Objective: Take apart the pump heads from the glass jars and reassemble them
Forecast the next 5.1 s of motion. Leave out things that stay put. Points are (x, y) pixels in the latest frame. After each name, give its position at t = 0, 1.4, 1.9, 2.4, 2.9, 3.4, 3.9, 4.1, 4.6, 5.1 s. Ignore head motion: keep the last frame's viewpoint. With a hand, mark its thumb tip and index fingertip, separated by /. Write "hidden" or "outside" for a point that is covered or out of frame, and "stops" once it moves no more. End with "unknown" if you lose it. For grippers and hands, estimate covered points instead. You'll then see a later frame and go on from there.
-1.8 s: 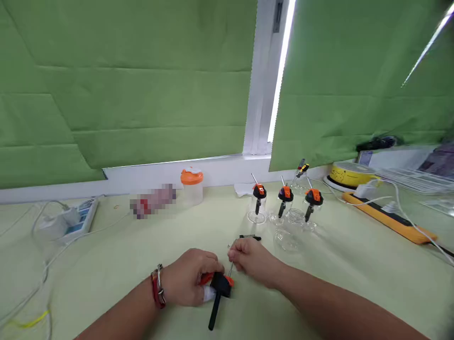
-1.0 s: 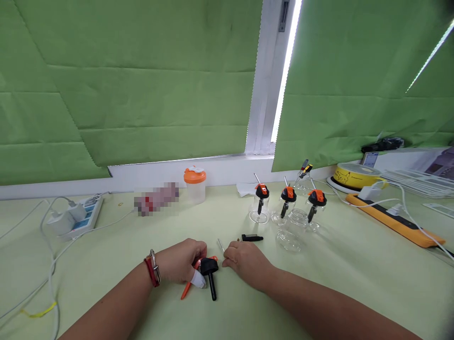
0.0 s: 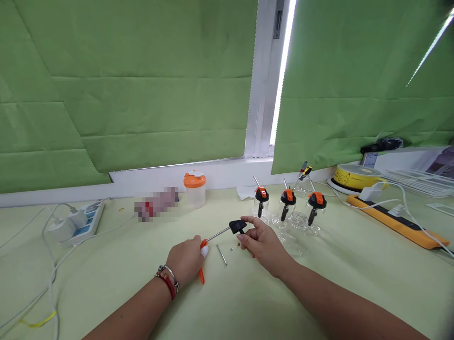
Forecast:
black pump cap with metal spout: (238, 227) (170, 239) (165, 237) (170, 265) stops
clear glass jar: (260, 212) (258, 215) (264, 217) (272, 333) outside outside outside (202, 329) (201, 326) (198, 328)
black pump cap with metal spout: (262, 195) (260, 194) (272, 193) (278, 302) (247, 334) (242, 337) (201, 289) (198, 279) (199, 274) (199, 278)
orange pump lever: (263, 193) hidden (274, 189) (280, 301) (245, 321) (241, 320) (219, 280) (216, 274) (216, 269) (218, 275)
black piston tube with spring: (260, 211) hidden (266, 214) hidden hidden hidden outside (200, 339) (201, 329) (199, 335)
left hand: (205, 247)/(200, 253) (178, 242)/(170, 240) (171, 241)/(165, 228) (165, 276)/(178, 264) (173, 281)/(179, 258) outside/(253, 285) (209, 288)/(217, 272) (206, 272)/(212, 265) (208, 264)/(213, 260) (209, 269)/(216, 267)
right hand: (239, 234)/(240, 220) (257, 199)/(255, 188) (268, 198)/(262, 182) (272, 315)/(261, 274) outside/(242, 273) (256, 236)/(263, 258) (245, 255)/(246, 260) (244, 244)/(245, 262) (241, 257)/(244, 262) (240, 252)/(245, 268)

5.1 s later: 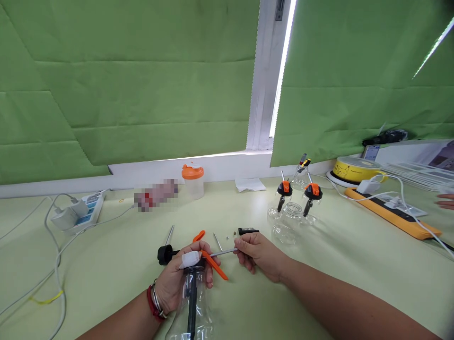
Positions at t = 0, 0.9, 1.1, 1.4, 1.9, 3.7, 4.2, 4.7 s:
clear glass jar: (192, 308) (192, 308) (192, 309) (192, 309) (195, 309) (223, 266) (229, 276) (234, 252)
black pump cap with metal spout: (194, 263) (193, 265) (193, 265) (194, 266) (191, 264) (189, 265) (199, 276) (197, 272)
orange pump lever: (211, 262) (211, 262) (210, 262) (212, 265) (209, 257) (198, 237) (207, 245) (199, 242)
black piston tube with spring: (192, 314) (192, 313) (192, 314) (192, 315) (195, 313) (223, 262) (227, 271) (227, 258)
left hand: (203, 256)/(210, 254) (203, 255)/(208, 254) (202, 255)/(209, 255) (203, 258)/(209, 257) (199, 248)/(206, 248) (194, 242)/(195, 258) (206, 257)/(207, 266) (200, 245)/(202, 265)
right hand: (234, 241)/(239, 255) (235, 246)/(237, 248) (239, 242)/(239, 243) (238, 241)/(236, 246) (241, 242)/(241, 246) (245, 283)/(224, 264) (237, 298)/(223, 254) (240, 276)/(221, 273)

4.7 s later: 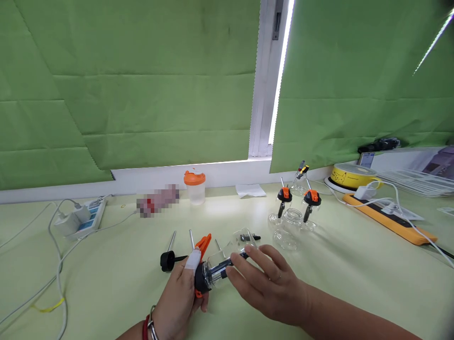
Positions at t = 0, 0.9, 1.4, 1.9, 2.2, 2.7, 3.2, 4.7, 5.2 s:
clear glass jar: (238, 257) (244, 242) (326, 240) (316, 236) stops
black pump cap with metal spout: (202, 277) (195, 267) (199, 271) (200, 272) (202, 274) (209, 284) (219, 275) stops
orange pump lever: (204, 246) (197, 238) (201, 241) (202, 242) (205, 243) (211, 250) (225, 307) (227, 304) (227, 303)
short metal rod: hidden hidden (213, 273) (213, 275) (215, 277) (227, 287) (232, 269) (227, 269) (227, 269)
black piston tube with spring: (231, 263) (227, 254) (231, 259) (233, 262) (234, 264) (237, 279) (244, 273) (239, 269) (239, 269)
left hand: (205, 250)/(207, 270) (193, 242)/(197, 265) (200, 249)/(200, 271) (201, 247)/(202, 269) (202, 248)/(201, 270) (204, 258)/(206, 284) (228, 289)/(229, 280) (226, 284)/(219, 291) (225, 283)/(219, 290)
right hand: (244, 281)/(226, 277) (265, 253)/(250, 249) (315, 245)/(328, 230) (305, 246)/(319, 234) (306, 251)/(332, 222) (248, 284)/(227, 268) (246, 278)/(243, 286) (238, 274)/(236, 267) (238, 274)/(236, 267)

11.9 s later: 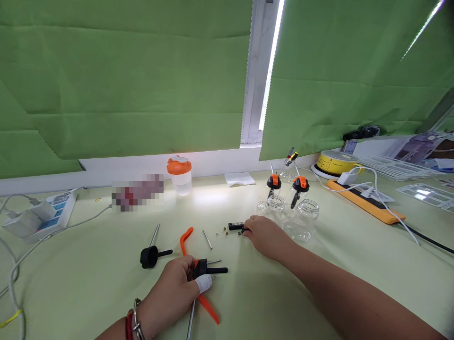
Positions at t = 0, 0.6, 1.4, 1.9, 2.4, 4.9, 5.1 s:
orange pump lever: (206, 304) (206, 304) (206, 304) (207, 304) (206, 304) hidden (200, 316)
short metal rod: (214, 262) (215, 262) (214, 261) (215, 261) (215, 261) hidden (220, 272)
right hand: (246, 232)/(249, 238) (250, 228)/(253, 234) (251, 223)/(256, 232) (251, 227)/(253, 232) (250, 228)/(252, 233) (231, 252)/(221, 240) (228, 268)/(234, 280)

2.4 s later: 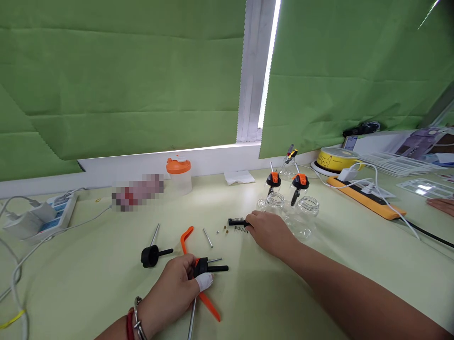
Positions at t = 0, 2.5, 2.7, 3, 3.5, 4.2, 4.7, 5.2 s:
black pump cap with metal spout: (201, 266) hidden (206, 272) (207, 271) (224, 323) (226, 333) (212, 276) (229, 246)
orange pump lever: (207, 302) hidden (201, 314) (200, 311) (210, 322) (210, 330) (203, 298) (170, 235)
short metal rod: (215, 260) hidden (220, 270) (219, 274) (224, 299) (209, 257) (190, 254) (190, 254)
right hand: (250, 226)/(252, 231) (232, 250)/(221, 239) (228, 266)/(235, 278) (227, 280)/(232, 288) (221, 292)/(225, 295) (220, 259)/(207, 251) (213, 271)/(209, 266) (228, 233)/(232, 243)

